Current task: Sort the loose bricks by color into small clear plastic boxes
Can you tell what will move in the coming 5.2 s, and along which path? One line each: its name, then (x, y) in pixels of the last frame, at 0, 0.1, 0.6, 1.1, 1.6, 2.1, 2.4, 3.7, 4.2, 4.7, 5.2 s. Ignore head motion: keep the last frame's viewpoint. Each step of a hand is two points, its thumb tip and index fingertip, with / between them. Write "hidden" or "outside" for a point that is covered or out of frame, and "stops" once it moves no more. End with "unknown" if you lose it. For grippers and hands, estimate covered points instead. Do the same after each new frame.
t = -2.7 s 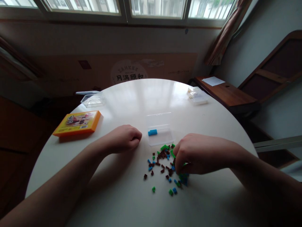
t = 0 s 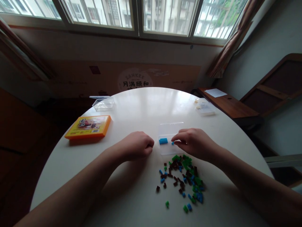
small blue brick: (173, 144) (173, 143) (171, 142) (168, 140) (168, 140) (168, 139) (168, 139) hidden hidden hidden hidden
left hand: (148, 149)/(147, 154) (148, 149)/(147, 154) (148, 150)/(147, 154) (149, 149)/(147, 154) (148, 149)/(148, 154) (148, 150)/(147, 154) (148, 150)/(147, 154) (150, 154)/(147, 158) (161, 167)/(158, 168) (162, 172)/(152, 170) (159, 168)/(152, 169)
right hand: (177, 143)/(172, 144) (176, 143)/(174, 144) (174, 141)/(171, 142) (174, 141)/(170, 142) (173, 142)/(169, 142) (177, 142)/(172, 142) (193, 166)/(190, 171) (184, 173)/(186, 181) (183, 169)/(181, 174) (176, 144)/(173, 146) (174, 143)/(171, 145)

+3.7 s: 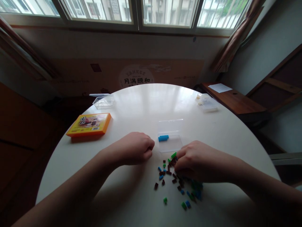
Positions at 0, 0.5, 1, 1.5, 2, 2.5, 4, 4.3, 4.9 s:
left hand: (149, 151)/(146, 156) (159, 164)/(157, 165) (160, 170)/(151, 168) (157, 166)/(150, 167) (146, 154)/(147, 160) stops
right hand: (182, 170)/(184, 178) (182, 167)/(179, 172) (175, 142)/(172, 144) (173, 140)/(171, 142) (173, 139)/(171, 141) stops

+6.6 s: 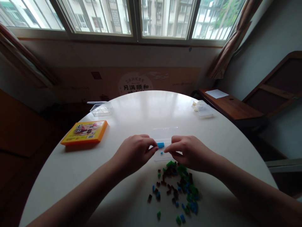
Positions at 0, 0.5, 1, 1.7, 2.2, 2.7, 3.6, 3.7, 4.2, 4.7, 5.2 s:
small blue brick: (162, 153) (163, 152) (163, 148) (163, 148) (162, 148) (162, 147) (163, 147) (163, 147) (162, 147) hidden hidden
left hand: (157, 148)/(157, 151) (153, 161)/(156, 158) (153, 162)/(155, 159) (153, 163)/(155, 159) (153, 163)/(155, 160) (153, 163)/(155, 160) (153, 164)/(155, 160) (154, 164)/(155, 160) (153, 164)/(156, 159) (147, 173)/(139, 173) (148, 178)/(138, 177)
right hand: (172, 153)/(163, 154) (173, 152)/(164, 155) (173, 150)/(163, 151) (173, 150)/(161, 150) (171, 152)/(161, 151) (172, 151)/(161, 151) (172, 147)/(162, 147) (171, 147)/(163, 147) (172, 147)/(164, 147) (191, 177)/(191, 190) (191, 183)/(192, 195)

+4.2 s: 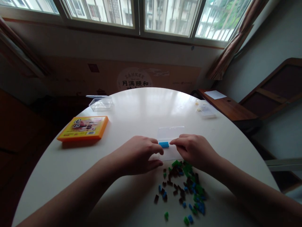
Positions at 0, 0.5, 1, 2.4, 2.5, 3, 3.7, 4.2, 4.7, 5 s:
small blue brick: (159, 188) (159, 188) (159, 188) (159, 188) (159, 188) (160, 188) hidden hidden (156, 176) (156, 175)
small blue brick: (164, 195) (164, 195) (164, 195) (164, 195) (164, 195) (164, 195) (164, 195) (164, 195) (173, 193) hidden
left hand: (159, 163)/(162, 158) (153, 172)/(145, 172) (154, 178)/(144, 177) (156, 179)/(144, 178) (156, 179)/(144, 178) (162, 183)/(145, 178) (155, 176)/(147, 176) (157, 174)/(147, 174) (156, 172)/(147, 173) (156, 168)/(147, 168)
right hand: (178, 146)/(169, 145) (200, 177)/(200, 190) (201, 183)/(203, 196) (191, 190)/(194, 196) (190, 186)/(192, 194) (182, 150)/(177, 151) (198, 189)/(201, 198) (184, 192)/(176, 197) (183, 194)/(185, 200) (180, 194)/(184, 198)

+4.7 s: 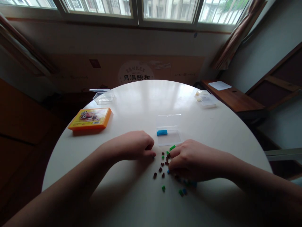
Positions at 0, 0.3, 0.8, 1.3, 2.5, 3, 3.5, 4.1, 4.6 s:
small blue brick: (169, 172) hidden hidden hidden hidden (169, 133) stops
left hand: (154, 155)/(146, 156) (154, 151)/(146, 151) (153, 155)/(153, 154) (153, 156)/(152, 157) (151, 152)/(152, 156) (148, 150)/(151, 155) stops
right hand: (177, 171)/(179, 176) (174, 171)/(177, 175) (174, 178)/(178, 178) (173, 173)/(179, 175) (173, 156)/(173, 156) (172, 134)/(170, 134) (173, 136)/(168, 136) (171, 133)/(168, 134) (172, 132)/(168, 133)

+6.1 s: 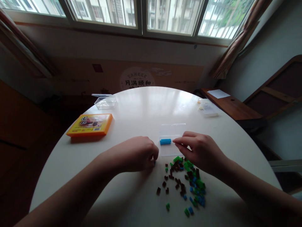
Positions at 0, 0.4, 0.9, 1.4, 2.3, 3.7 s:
small blue brick: hidden hidden (173, 151) (177, 149) (175, 144) (171, 140)
left hand: (150, 163)/(153, 166) (153, 161)/(156, 167) (171, 152)/(172, 153) (179, 151)/(177, 151) (163, 149)/(162, 147) (163, 150)/(161, 148)
right hand: (179, 145)/(173, 144) (183, 143)/(176, 140) (181, 156)/(175, 153) (183, 155)/(177, 150) (178, 143)/(174, 144) (176, 141)/(173, 143)

